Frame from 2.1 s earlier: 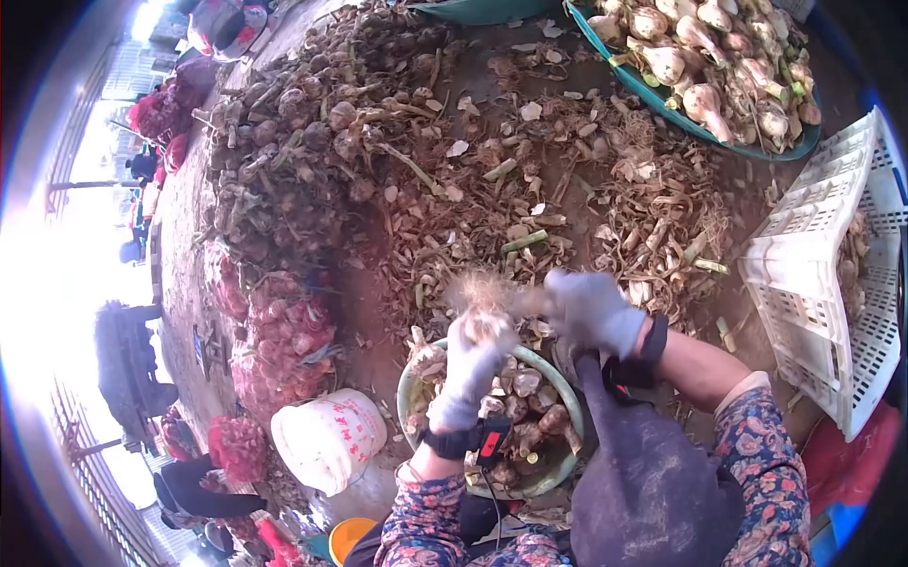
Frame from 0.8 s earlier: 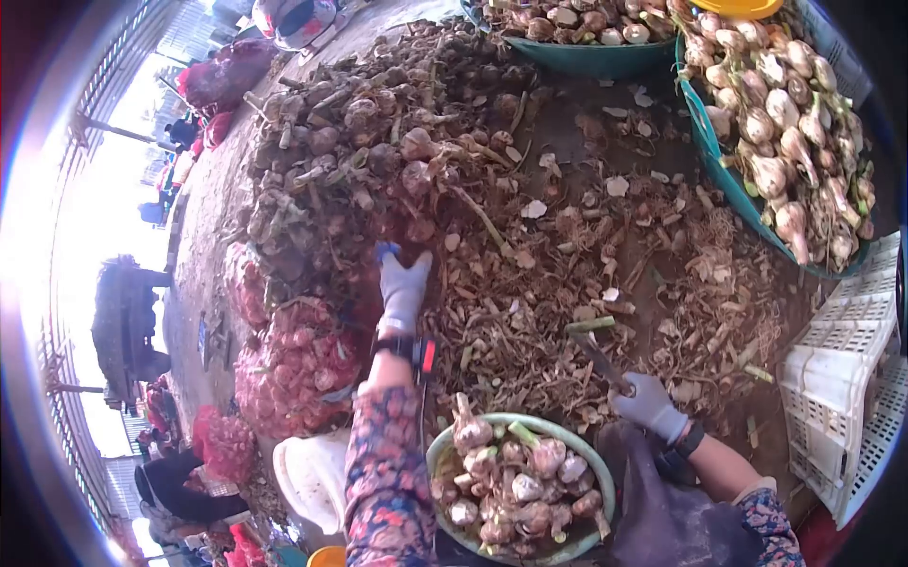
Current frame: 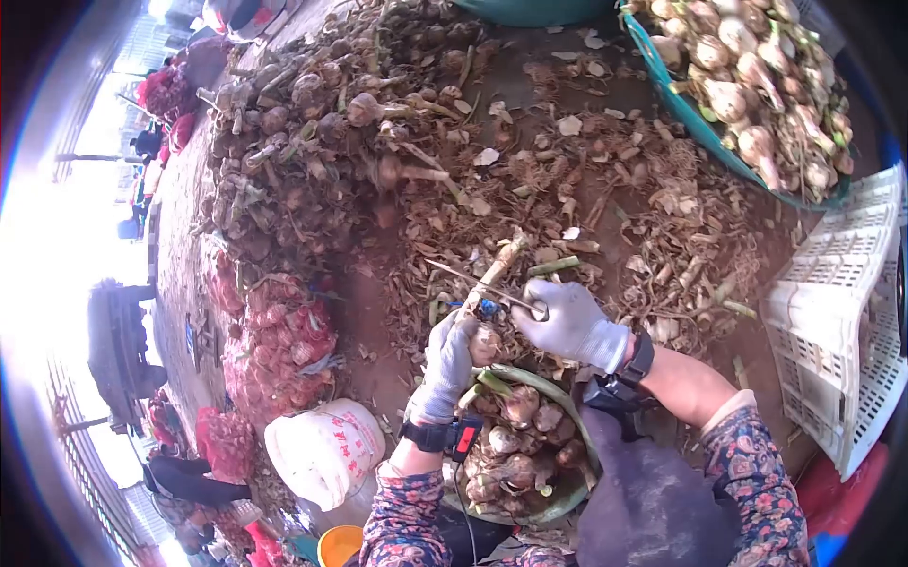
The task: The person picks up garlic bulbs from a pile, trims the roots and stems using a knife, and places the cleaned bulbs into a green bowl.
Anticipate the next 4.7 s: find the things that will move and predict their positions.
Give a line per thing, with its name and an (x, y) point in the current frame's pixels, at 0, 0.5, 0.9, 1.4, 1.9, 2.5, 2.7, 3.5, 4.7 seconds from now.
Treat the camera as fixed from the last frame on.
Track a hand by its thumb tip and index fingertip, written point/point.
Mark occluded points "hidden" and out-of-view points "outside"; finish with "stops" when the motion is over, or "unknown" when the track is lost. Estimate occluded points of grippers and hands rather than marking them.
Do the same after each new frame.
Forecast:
knife: (485, 286) (540, 260) (556, 253) (521, 370) (528, 371) (534, 383) (522, 405) (611, 277) (450, 342)
garlic bulb with thick stem: (484, 343) (535, 332) (530, 324) (519, 350) (528, 354) (531, 361) (532, 368) (503, 416) hidden
left hand: (471, 319)/(483, 312) (503, 322)/(517, 306) (538, 350)/(506, 321) (547, 369)/(515, 332) (554, 375)/(513, 350) (548, 374)/(515, 343) (551, 381)/(519, 353) (539, 436)/(513, 398) (475, 340)/(449, 317)
right hand: (517, 312)/(530, 305) (554, 288)/(534, 306) (539, 298)/(539, 299) (577, 378)/(594, 356) (571, 376)/(583, 347) (576, 397)/(595, 368) (574, 413)/(591, 381) (625, 306)/(639, 309) (499, 347)/(509, 328)

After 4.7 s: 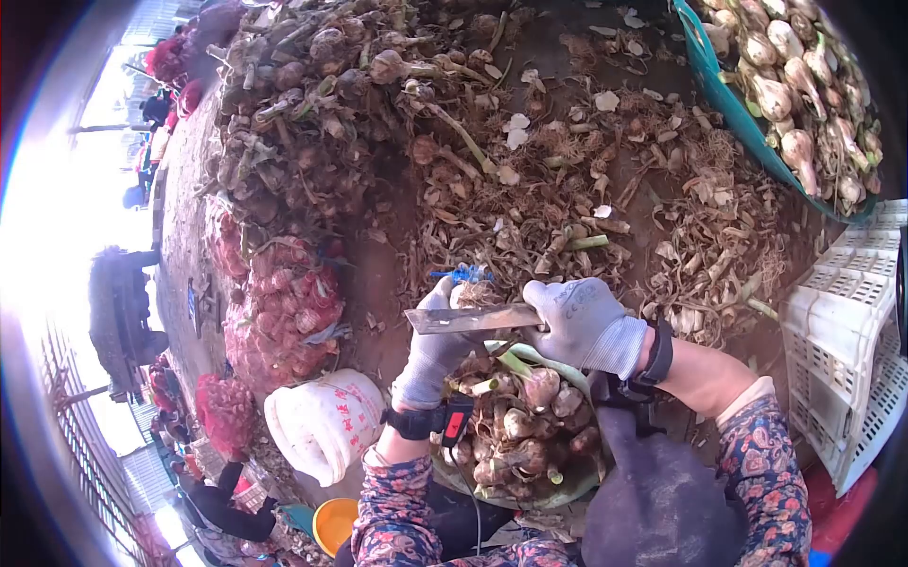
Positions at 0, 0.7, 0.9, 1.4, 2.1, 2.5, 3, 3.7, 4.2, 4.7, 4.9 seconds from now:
knife: (475, 319) (570, 270) (551, 260) (585, 283) (500, 282) (511, 334) (597, 255) (547, 296) (604, 273) (555, 221) (522, 276)
small garlic bulb: (472, 299) (459, 323) (473, 317) hidden hidden hidden hidden hidden hidden hidden hidden
garlic bulb: hidden hidden hidden hidden (487, 262) (498, 314) (505, 356) (438, 346) hidden hidden hidden
garlic bulb: hidden hidden hidden hidden hidden hidden hidden hidden hidden (492, 208) (518, 249)
left hand: (500, 317)/(474, 290) (472, 318)/(463, 310) (470, 302)/(472, 316) (432, 200)/(402, 197) (509, 289)/(495, 252) (529, 342)/(511, 304) (535, 369)/(504, 326) (490, 326)/(461, 294) (446, 109)/(413, 112) (521, 231)/(513, 200) (546, 275)/(537, 245)
right hand: (529, 327)/(541, 307) (589, 298)/(603, 303) (565, 299)/(580, 298) (603, 311)/(617, 313) (554, 298)/(569, 281) (557, 341)/(570, 318) (620, 284)/(633, 284) (574, 313)/(585, 307) (620, 303)/(631, 306) (597, 256)/(610, 252) (580, 289)/(597, 267)

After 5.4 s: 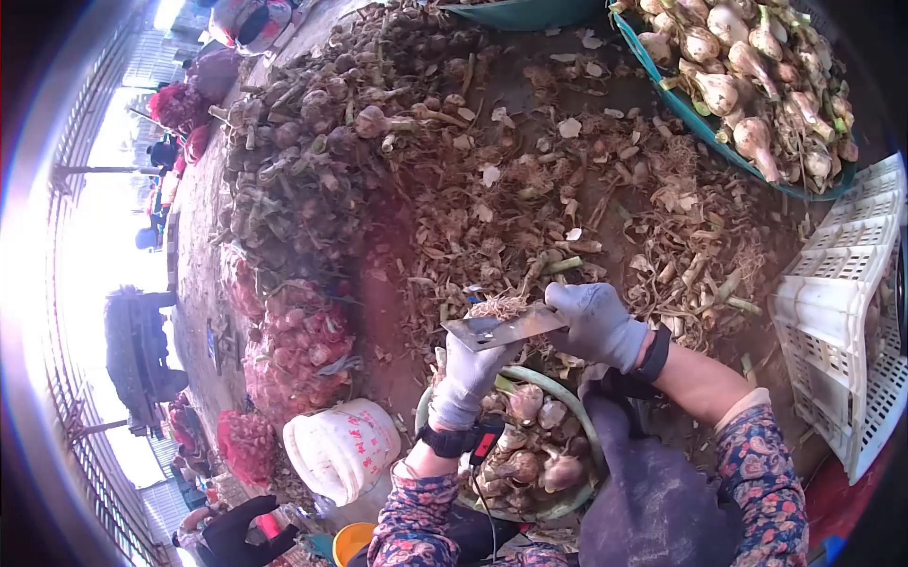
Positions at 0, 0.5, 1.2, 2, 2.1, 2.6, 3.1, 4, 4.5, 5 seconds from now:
knife: (506, 327) (583, 264) (574, 299) (604, 258) (613, 254) (603, 242) (540, 271) (563, 275) (575, 278) (585, 300)
garlic bulb: (494, 315) (444, 294) hidden hidden hidden hidden hidden hidden hidden hidden
garlic bulb with dry stem: hidden hidden hidden hidden hidden (487, 250) (532, 289) (557, 376) (454, 331) (466, 361)
left hand: (518, 337)/(512, 334) (469, 297)/(442, 279) (469, 369)/(469, 325) (515, 268)/(509, 241) (463, 208)/(439, 190) (495, 242)/(502, 243) (550, 313)/(545, 277) (575, 389)/(568, 360) (462, 331)/(461, 326) (452, 358)/(454, 360)
right hand: (548, 315)/(562, 299) (589, 299)/(602, 303) (589, 326)/(601, 326) (611, 284)/(624, 288) (620, 282)/(632, 287) (606, 277)/(613, 281) (574, 297)/(590, 294) (629, 278)/(639, 282) (585, 308)/(600, 314) (599, 330)/(607, 329)

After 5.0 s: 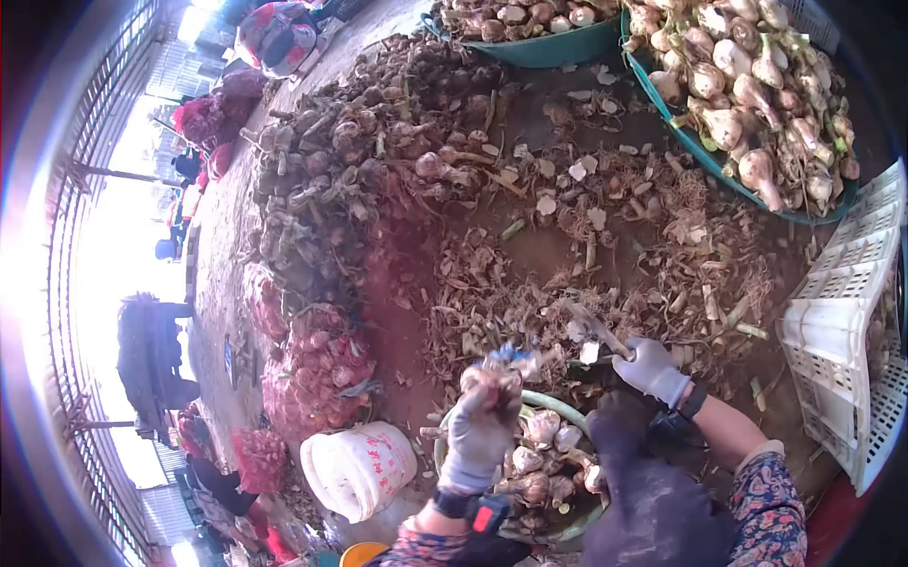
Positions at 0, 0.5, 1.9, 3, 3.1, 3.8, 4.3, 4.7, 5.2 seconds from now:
knife: (600, 330) (518, 295) (580, 272) (566, 317) (549, 346) (612, 274) (611, 319) (620, 298) (593, 267)
garlic bulb with dry stem: (490, 386) (517, 330) hidden hidden hidden hidden hidden hidden hidden
pinkish garlic bulb: (430, 166) (430, 166) (520, 296) (535, 325) (535, 328) (518, 378) hidden hidden hidden
large garlic bulb: hidden hidden (449, 199) (449, 199) (449, 199) (449, 199) (449, 199) (473, 225) (553, 308)
left hand: (477, 382)/(479, 384) (487, 317)/(525, 336) (517, 279)/(527, 271) (550, 349)/(539, 310) (553, 354)/(535, 325) (533, 397)/(533, 369) (455, 207)/(440, 189) (470, 236)/(462, 214) (568, 317)/(537, 278)
right hand: (613, 358)/(621, 357) (545, 317)/(561, 315) (591, 300)/(601, 302) (593, 349)/(606, 345) (588, 363)/(601, 349) (635, 301)/(648, 304) (622, 343)/(637, 344) (626, 324)/(639, 328) (577, 302)/(572, 308)

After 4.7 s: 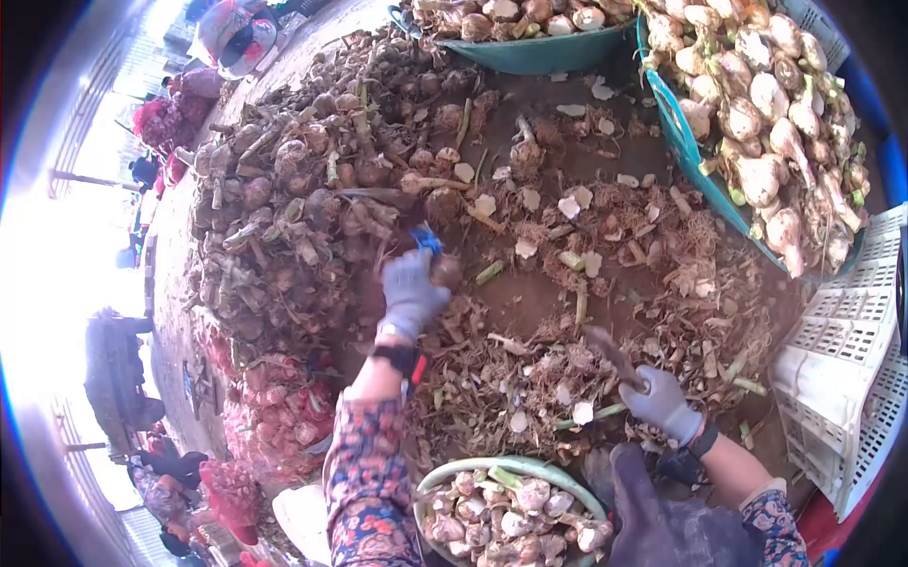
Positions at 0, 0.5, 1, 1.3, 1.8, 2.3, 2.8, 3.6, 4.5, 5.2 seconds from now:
knife: (614, 357) (598, 344) (535, 468) (557, 415) (592, 387) (577, 410) (597, 375) (484, 475) (556, 393) (549, 406)
large garlic bulb: (444, 271) (548, 390) (522, 418) (525, 444) (471, 455) (508, 553) (467, 487) hidden hidden hidden
garlic bulb with long stem: hidden hidden hidden hidden hidden hidden (391, 287) (476, 418) (436, 473) (503, 566)
left hand: (440, 284)/(430, 257) (571, 414)/(531, 358) (559, 449)/(566, 434) (556, 466)/(551, 448) (447, 475)/(475, 451) (505, 547)/(511, 493) (383, 266)/(386, 266) (512, 466)/(485, 420) (404, 486)/(429, 459) (412, 403)/(398, 405)
right hand: (621, 387)/(634, 389) (578, 387)/(570, 389) (586, 474)/(602, 447) (600, 407)/(611, 394) (598, 422)/(610, 421) (595, 432)/(603, 426) (610, 403)/(622, 404) (541, 473)/(553, 448) (575, 426)/(587, 426) (569, 437)/(579, 429)

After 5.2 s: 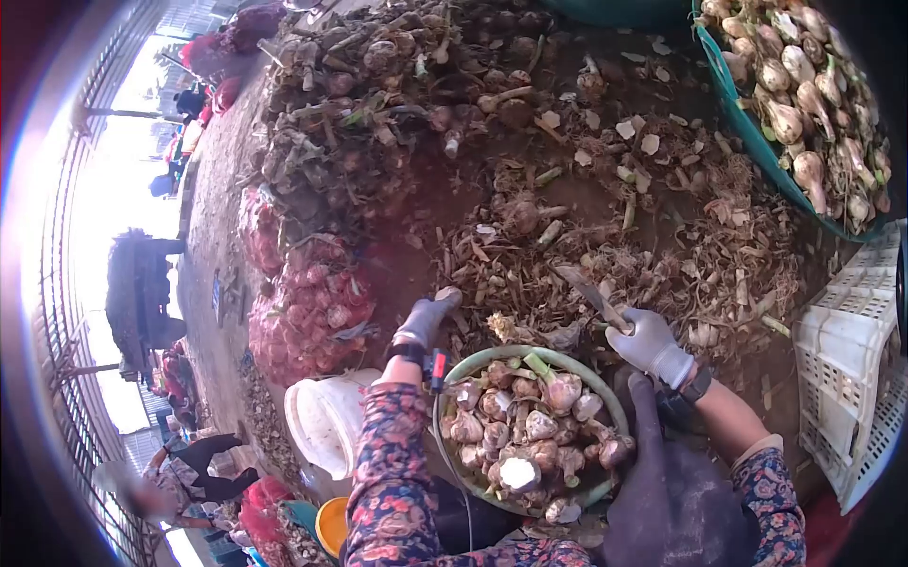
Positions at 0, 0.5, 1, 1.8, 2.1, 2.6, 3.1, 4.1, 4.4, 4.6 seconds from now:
knife: (593, 296) (622, 290) (651, 279) (589, 345) (611, 311) (647, 247) (644, 299) (630, 270) (611, 303) (624, 276)
garlic bulb with long stem: hidden hidden (545, 286) (587, 324) (608, 417) (510, 345) hidden hidden hidden hidden
round brownish garlic bulb: (521, 215) (521, 215) (521, 215) (521, 215) (521, 215) (521, 215) (521, 215) (584, 328) (589, 312) (589, 319)
left hand: (454, 295)/(437, 300) (524, 368)/(503, 331) (528, 255)/(554, 278) (600, 361)/(611, 330) (626, 407)/(620, 355) (488, 322)/(505, 308) (535, 369)/(528, 318) (569, 322)/(589, 311) (608, 338)/(588, 292) (584, 321)/(582, 291)
right hand: (609, 329)/(618, 327) (626, 323)/(634, 328) (651, 321)/(656, 325) (623, 349)/(638, 325) (677, 287)/(688, 292) (657, 285)/(666, 298) (649, 329)/(654, 333) (645, 317)/(646, 317) (629, 334)/(636, 335) (641, 326)/(645, 323)

